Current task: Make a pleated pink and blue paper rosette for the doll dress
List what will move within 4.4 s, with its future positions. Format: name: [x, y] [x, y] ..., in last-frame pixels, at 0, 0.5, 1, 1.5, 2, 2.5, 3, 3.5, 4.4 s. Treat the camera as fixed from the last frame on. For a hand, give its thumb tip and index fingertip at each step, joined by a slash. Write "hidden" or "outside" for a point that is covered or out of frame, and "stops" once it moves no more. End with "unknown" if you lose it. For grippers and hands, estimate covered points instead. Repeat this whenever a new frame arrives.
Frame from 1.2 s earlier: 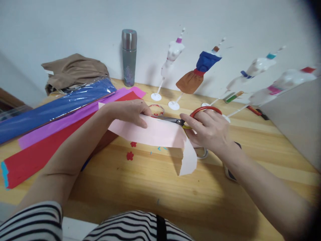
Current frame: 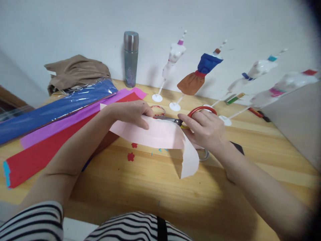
pale pink crepe paper strip: [190, 157] [190, 155] [191, 156] [192, 158] [191, 158] [191, 157] [189, 158] [184, 159] [180, 158]
left hand: [145, 126]/[140, 121] [141, 119]/[132, 116] [139, 118]/[132, 113] [140, 118]/[134, 114] [141, 118]/[136, 114] [141, 117]/[136, 114] [143, 118]/[138, 116] [143, 119]/[138, 115] [145, 120]/[139, 114]
right hand: [182, 121]/[179, 117] [187, 121]/[181, 118] [188, 122]/[182, 118] [188, 121]/[181, 117] [187, 120]/[181, 116] [186, 120]/[179, 117] [183, 119]/[175, 114] [182, 119]/[175, 116] [179, 118]/[172, 114]

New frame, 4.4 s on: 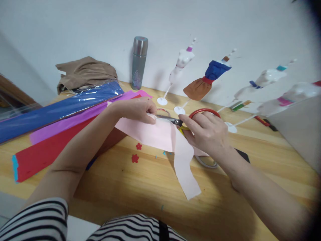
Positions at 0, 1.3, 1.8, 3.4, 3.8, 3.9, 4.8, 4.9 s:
red and yellow handled scissors: [186, 125] [187, 124] [187, 124] [169, 120] [178, 115] [184, 113] [213, 107] [213, 109]
folded pale pink crepe paper sheet: [156, 134] [156, 132] [157, 132] [157, 132] [158, 119] [158, 114] [161, 97] [159, 95]
pale pink crepe paper strip: [183, 163] [182, 166] [182, 166] [188, 175] [190, 169] [191, 168] [202, 160] [206, 160]
left hand: [150, 122]/[144, 116] [138, 120]/[134, 113] [138, 118]/[135, 112] [145, 121]/[143, 121] [126, 106]/[128, 100] [120, 95]/[123, 88] [159, 85]/[155, 79] [159, 82]/[154, 75]
right hand: [183, 122]/[176, 118] [188, 122]/[179, 117] [189, 123]/[179, 121] [162, 123]/[163, 117] [171, 116]/[172, 111] [174, 114]/[177, 108] [193, 109]/[197, 103] [195, 109]/[196, 103]

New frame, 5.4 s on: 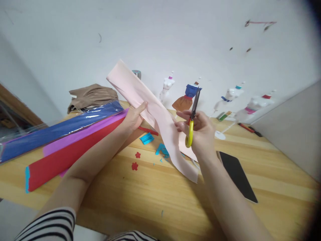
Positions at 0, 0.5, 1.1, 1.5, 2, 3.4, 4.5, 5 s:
red and yellow handled scissors: [192, 120] [181, 135] [183, 136] [182, 135] [181, 133] [185, 131] stops
pale pink crepe paper strip: [175, 151] [169, 150] [169, 151] [168, 152] [168, 151] [169, 149] [170, 146] [172, 145]
left hand: [149, 101]/[146, 94] [147, 100]/[144, 93] [149, 102]/[146, 98] [151, 103]/[149, 97] [152, 103]/[149, 100] [156, 103]/[153, 101] [162, 106]/[157, 102] [163, 108]/[158, 103]
right hand: [176, 121]/[184, 115] [176, 139]/[169, 135] [185, 136]/[171, 136] [184, 135]/[179, 144] [178, 132]/[174, 137] [185, 132]/[175, 134] [185, 132]/[180, 137] [181, 128]/[182, 137]

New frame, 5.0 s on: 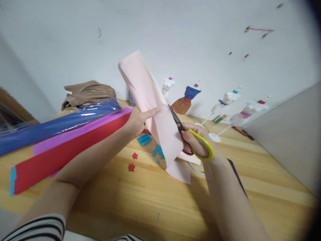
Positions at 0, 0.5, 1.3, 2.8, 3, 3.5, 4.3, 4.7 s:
folded pale pink crepe paper sheet: [152, 104] [154, 105] [156, 109] [152, 111] [153, 111] [154, 114] [154, 111] [154, 109]
left hand: [163, 109]/[157, 103] [167, 115]/[162, 108] [168, 115]/[163, 111] [159, 100]/[154, 91] [160, 103]/[155, 94] [162, 103]/[156, 97] [163, 106]/[156, 101] [164, 106]/[156, 101]
right hand: [181, 130]/[181, 139] [185, 133]/[180, 139] [187, 134]/[181, 140] [189, 136]/[183, 143] [189, 135]/[184, 143] [186, 135]/[183, 145] [196, 136]/[181, 145] [195, 138]/[184, 144]

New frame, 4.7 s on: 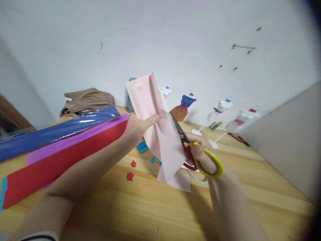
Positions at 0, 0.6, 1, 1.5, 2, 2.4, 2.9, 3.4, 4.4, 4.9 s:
folded pale pink crepe paper sheet: [153, 118] [152, 117] [153, 116] [152, 117] [155, 119] [154, 119] [156, 121] [160, 126] [152, 127] [158, 133]
pale pink crepe paper strip: [173, 157] [167, 155] [167, 155] [162, 155] [163, 157] [162, 160] [163, 161] [168, 164] [163, 162] [165, 167]
left hand: [163, 115]/[155, 110] [162, 117]/[156, 113] [164, 117]/[157, 110] [162, 117]/[157, 113] [167, 122]/[159, 118] [167, 122]/[160, 119] [168, 124]/[161, 121] [169, 130]/[165, 130] [166, 113]/[159, 105] [171, 121]/[164, 121]
right hand: [193, 147]/[183, 153] [201, 146]/[179, 150] [188, 143]/[180, 150] [197, 148]/[174, 148] [191, 146]/[176, 148] [188, 141]/[175, 146] [193, 145]/[180, 150] [194, 141]/[181, 148] [193, 141]/[177, 145] [196, 143]/[181, 151]

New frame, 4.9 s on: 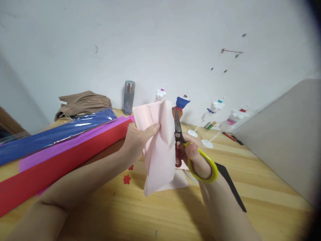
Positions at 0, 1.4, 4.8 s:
red and yellow handled scissors: [183, 143] [190, 140] [164, 152]
folded pale pink crepe paper sheet: [152, 135] [153, 137] [86, 167]
pale pink crepe paper strip: [160, 169] [159, 169] [153, 163]
left hand: [164, 123]/[159, 123] [164, 125]/[158, 127] [150, 159]/[151, 155]
right hand: [188, 144]/[175, 152] [202, 134]/[176, 142] [149, 156]/[159, 156]

